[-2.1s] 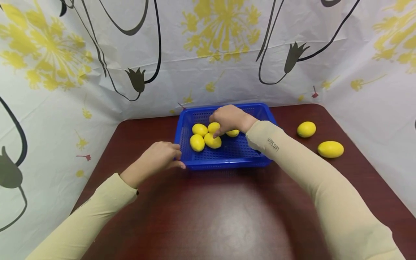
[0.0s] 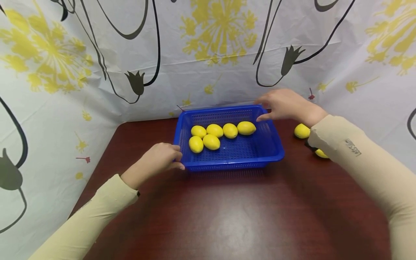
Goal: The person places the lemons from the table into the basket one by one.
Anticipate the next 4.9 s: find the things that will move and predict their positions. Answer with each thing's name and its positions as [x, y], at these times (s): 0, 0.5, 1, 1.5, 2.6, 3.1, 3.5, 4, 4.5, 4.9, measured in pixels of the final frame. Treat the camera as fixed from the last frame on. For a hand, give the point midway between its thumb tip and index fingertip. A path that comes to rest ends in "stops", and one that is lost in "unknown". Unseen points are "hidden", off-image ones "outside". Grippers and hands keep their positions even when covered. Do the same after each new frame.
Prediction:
right hand: [261, 113] [272, 113] [286, 112] [295, 114] [300, 126] [300, 130] [300, 133] [305, 135] stops

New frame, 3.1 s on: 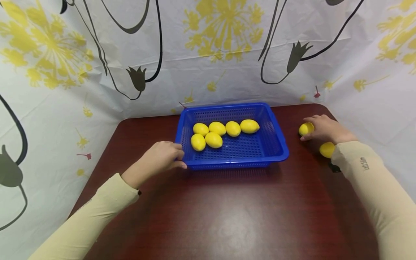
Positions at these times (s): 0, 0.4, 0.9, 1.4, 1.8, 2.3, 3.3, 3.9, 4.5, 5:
yellow lemon: [307, 129] [307, 132] [309, 133] [309, 133] [309, 134] [308, 130] [311, 110] [302, 109] [286, 108] [277, 107]
right hand: [305, 129] [305, 132] [310, 134] [312, 136] [313, 135] [312, 131] [313, 112] [303, 110] [288, 109] [279, 109]

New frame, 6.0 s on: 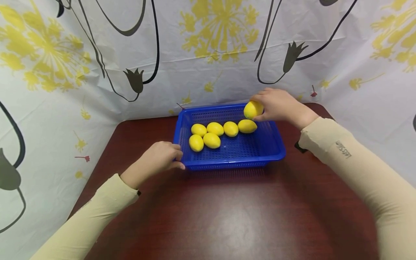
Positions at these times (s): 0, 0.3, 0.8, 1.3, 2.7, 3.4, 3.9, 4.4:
yellow lemon: [254, 110] [249, 110] [240, 111] [232, 113] [227, 132] [227, 136] stops
right hand: [256, 111] [251, 112] [242, 112] [235, 115] [229, 132] [229, 135] stops

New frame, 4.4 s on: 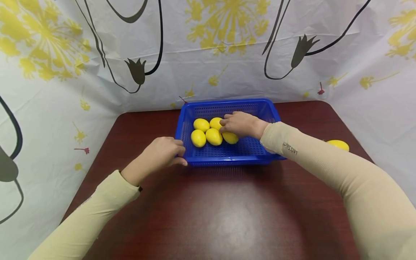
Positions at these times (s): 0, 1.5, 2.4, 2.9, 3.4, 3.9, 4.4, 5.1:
right hand: [232, 133] [235, 120] [257, 109] [279, 110] [302, 117] [319, 126] [332, 138] [334, 145]

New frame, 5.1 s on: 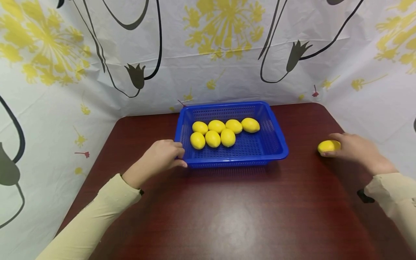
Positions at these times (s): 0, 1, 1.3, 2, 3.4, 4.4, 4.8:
yellow lemon: [330, 148] [330, 148] [330, 148] [336, 133] [293, 111] [254, 112] [247, 119]
right hand: [328, 145] [327, 149] [328, 148] [333, 134] [291, 114] [255, 114] [248, 122]

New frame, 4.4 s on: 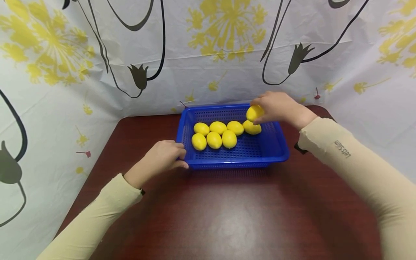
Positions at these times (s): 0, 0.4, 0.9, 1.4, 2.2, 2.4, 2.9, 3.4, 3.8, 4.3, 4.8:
yellow lemon: [255, 113] [249, 120] [245, 126] [243, 130] [242, 134] [242, 135] [242, 137] [244, 139] stops
right hand: [257, 115] [250, 123] [245, 128] [245, 132] [244, 136] [244, 136] [245, 140] [245, 140] [244, 141] [244, 142] [240, 136]

